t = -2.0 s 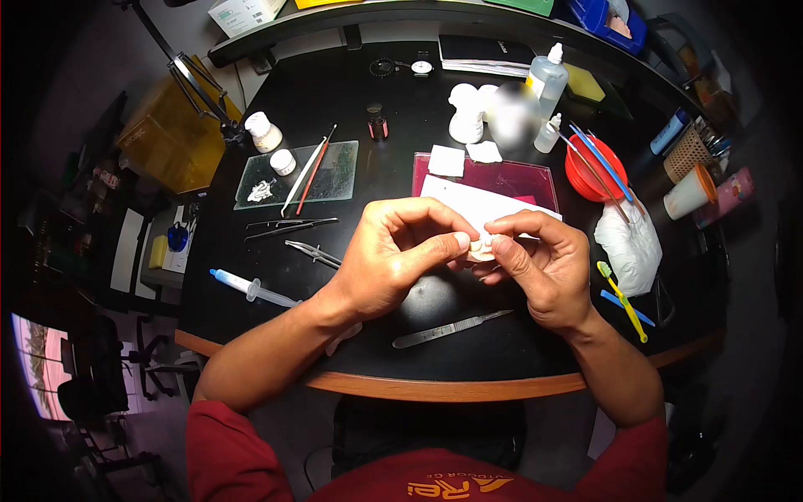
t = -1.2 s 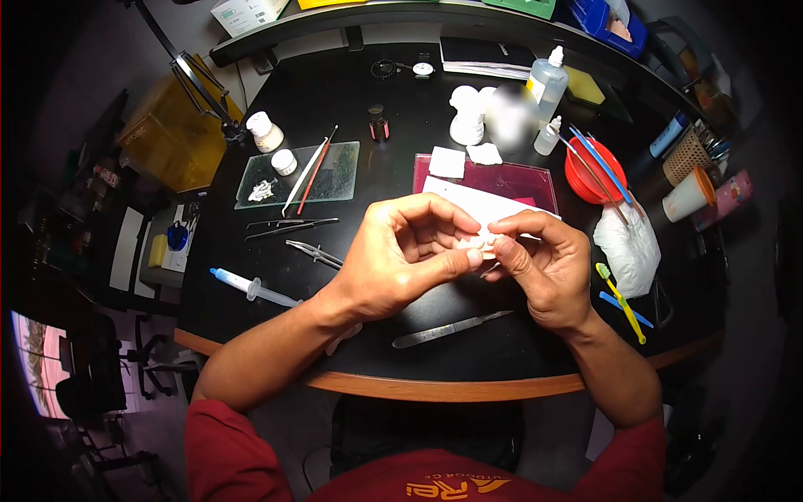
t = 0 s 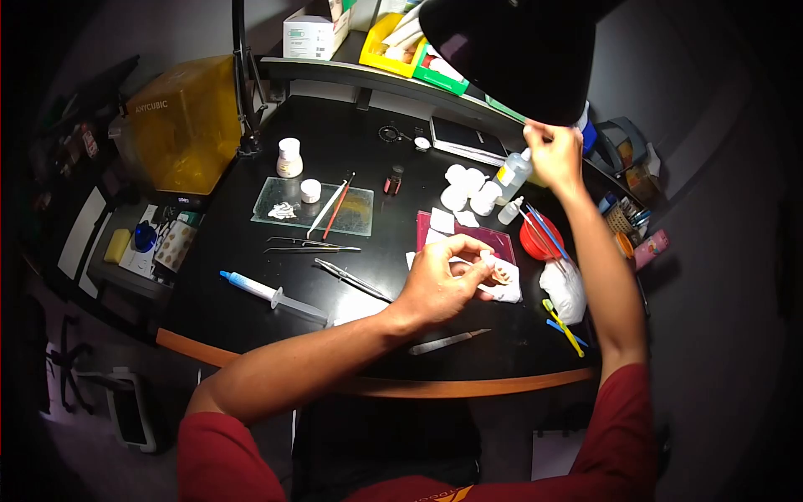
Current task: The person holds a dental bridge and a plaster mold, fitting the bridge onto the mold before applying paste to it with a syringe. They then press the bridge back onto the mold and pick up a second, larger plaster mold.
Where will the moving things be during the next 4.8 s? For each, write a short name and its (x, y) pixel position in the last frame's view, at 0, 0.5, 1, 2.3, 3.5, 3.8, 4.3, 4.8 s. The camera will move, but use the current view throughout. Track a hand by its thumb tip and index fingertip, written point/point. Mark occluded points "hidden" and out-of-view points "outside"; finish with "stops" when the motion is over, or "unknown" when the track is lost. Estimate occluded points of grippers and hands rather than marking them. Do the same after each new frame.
right hand: (529, 130)/(531, 126) (545, 91)/(551, 89) (527, 88)/(534, 86) (517, 264)/(518, 249) (503, 291)/(507, 250) stops

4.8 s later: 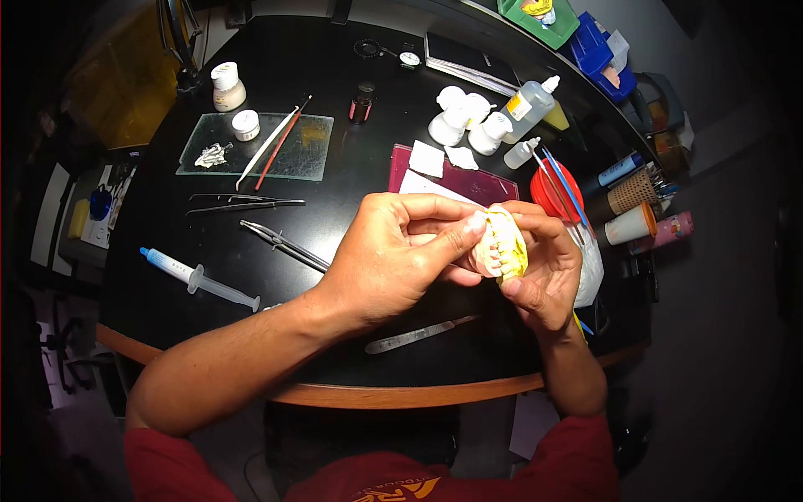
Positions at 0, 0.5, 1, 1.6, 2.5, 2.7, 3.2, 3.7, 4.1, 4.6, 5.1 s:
left hand: (485, 229)/(489, 214) (482, 234)/(485, 215) (486, 238)/(489, 212) (486, 246)/(491, 213) (490, 251)/(493, 215) (486, 250)/(489, 218) (484, 241)/(488, 216) (486, 242)/(490, 215) (484, 236)/(488, 213) (476, 227)/(480, 217) (475, 225)/(479, 221)
right hand: (505, 287)/(514, 217) (505, 285)/(513, 215) (503, 290)/(520, 222) (498, 290)/(522, 234) (498, 292)/(525, 234) (494, 293)/(520, 233) (495, 292)/(520, 227) (496, 289)/(521, 227) (496, 287)/(514, 219) (496, 288)/(509, 217) (495, 288)/(506, 216)

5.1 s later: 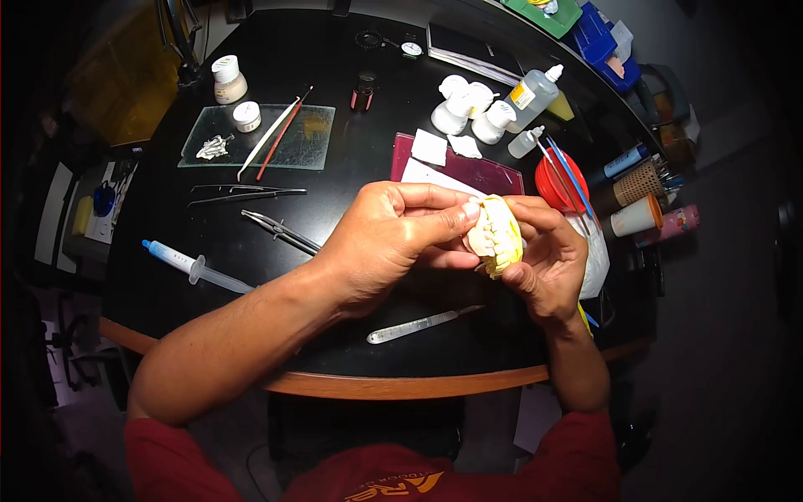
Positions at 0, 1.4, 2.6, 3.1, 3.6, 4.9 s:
left hand: (476, 211)/(481, 208) (484, 233)/(489, 202) (484, 230)/(484, 205) (482, 226)/(484, 206) (483, 222)/(483, 204) (476, 215)/(478, 207)
right hand: (498, 276)/(508, 203) (493, 277)/(520, 221) unknown

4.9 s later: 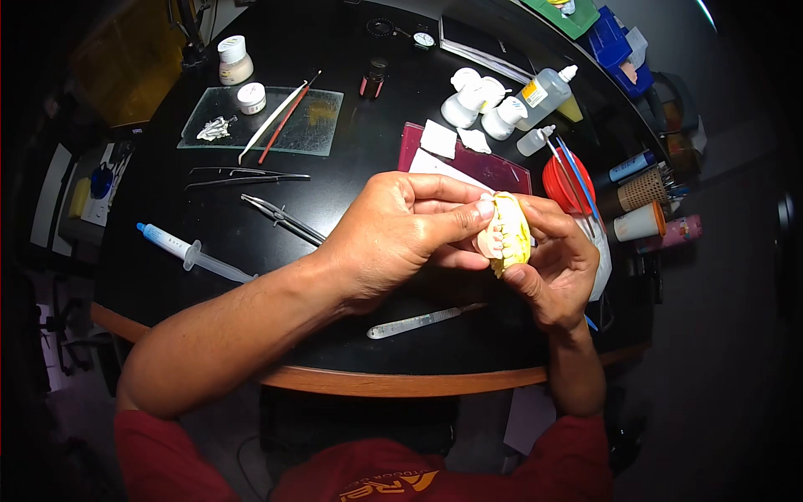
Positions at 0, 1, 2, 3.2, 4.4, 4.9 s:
left hand: (490, 211)/(490, 203) (494, 210)/(495, 203) (502, 226)/(503, 196) stops
right hand: (504, 273)/(520, 208) (504, 274)/(528, 211) (502, 277)/(536, 222) (501, 278)/(530, 213) stops

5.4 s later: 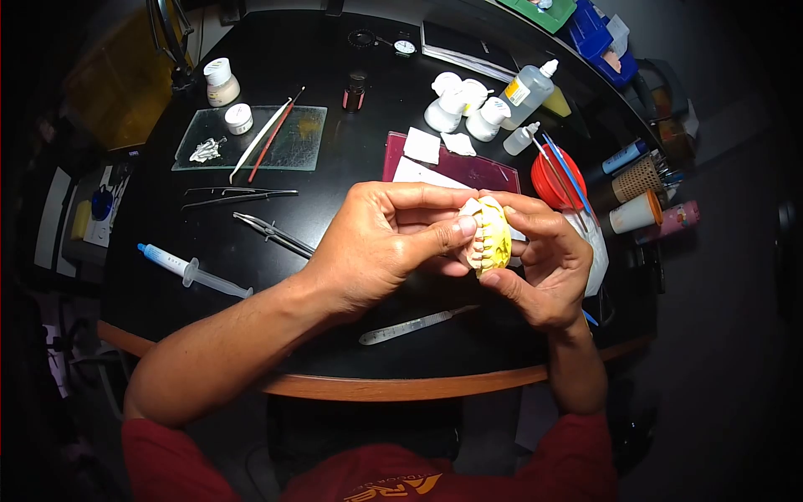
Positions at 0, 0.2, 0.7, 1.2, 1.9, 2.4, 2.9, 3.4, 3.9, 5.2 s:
small beige plaster mold: (470, 245) (470, 245) (471, 243) (469, 246) (451, 233) (454, 222) (459, 228) (451, 227) (444, 235) (449, 247)
large yellow plaster mold: (493, 235) (493, 234) (498, 241) (500, 248) (511, 264) (523, 293) (528, 296) (543, 303) (552, 309) (553, 292)
left hand: (474, 224)/(479, 202) (473, 220)/(479, 203) (468, 211)/(477, 208) (467, 211)/(476, 215) (438, 212)/(461, 212) (425, 221)/(455, 215) (436, 225)/(464, 220) (430, 230)/(456, 227) (428, 225)/(454, 229) (434, 229)/(459, 232)
right hand: (483, 279)/(507, 214) (484, 278)/(504, 211) (486, 290)/(502, 210) (489, 300)/(503, 215) (513, 313)/(499, 222) (527, 319)/(504, 236) (546, 321)/(508, 246) (573, 333)/(516, 261) (587, 336)/(519, 275) (584, 274)/(532, 281)

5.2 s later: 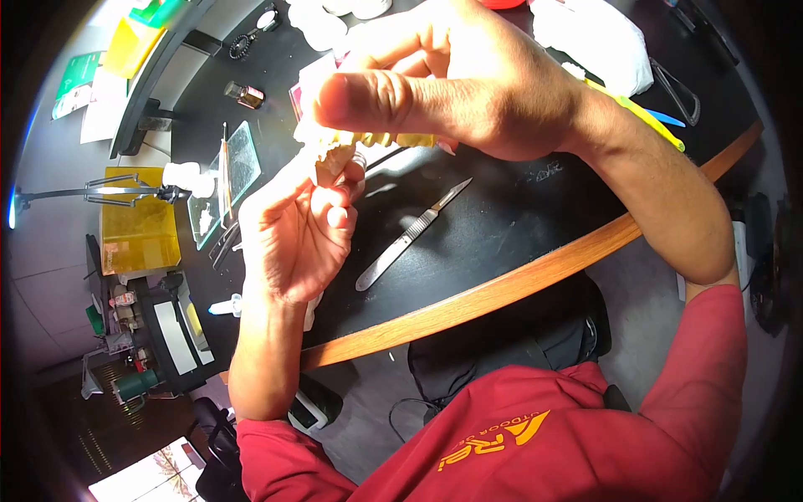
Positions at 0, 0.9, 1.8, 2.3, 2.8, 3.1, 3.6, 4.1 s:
small beige plaster mold: (331, 161) (340, 190) (354, 179) (352, 182) (353, 185) (351, 184) (360, 183) (362, 185)
large yellow plaster mold: (370, 138) (340, 97) (394, 72) (398, 71) (400, 71) (391, 71) (398, 73) hidden
left hand: (286, 167)/(336, 136) (302, 165)/(357, 135) (323, 164)/(366, 125) (326, 166)/(362, 123) (324, 167)/(364, 123) (324, 166)/(363, 123) (331, 165)/(371, 122) (335, 167)/(371, 124)
right hand: (281, 98)/(373, 138) (326, 131)/(332, 120) (384, 3)/(367, 74) outside/(357, 67) outside/(354, 72) outside/(368, 77) outside/(352, 74) unknown

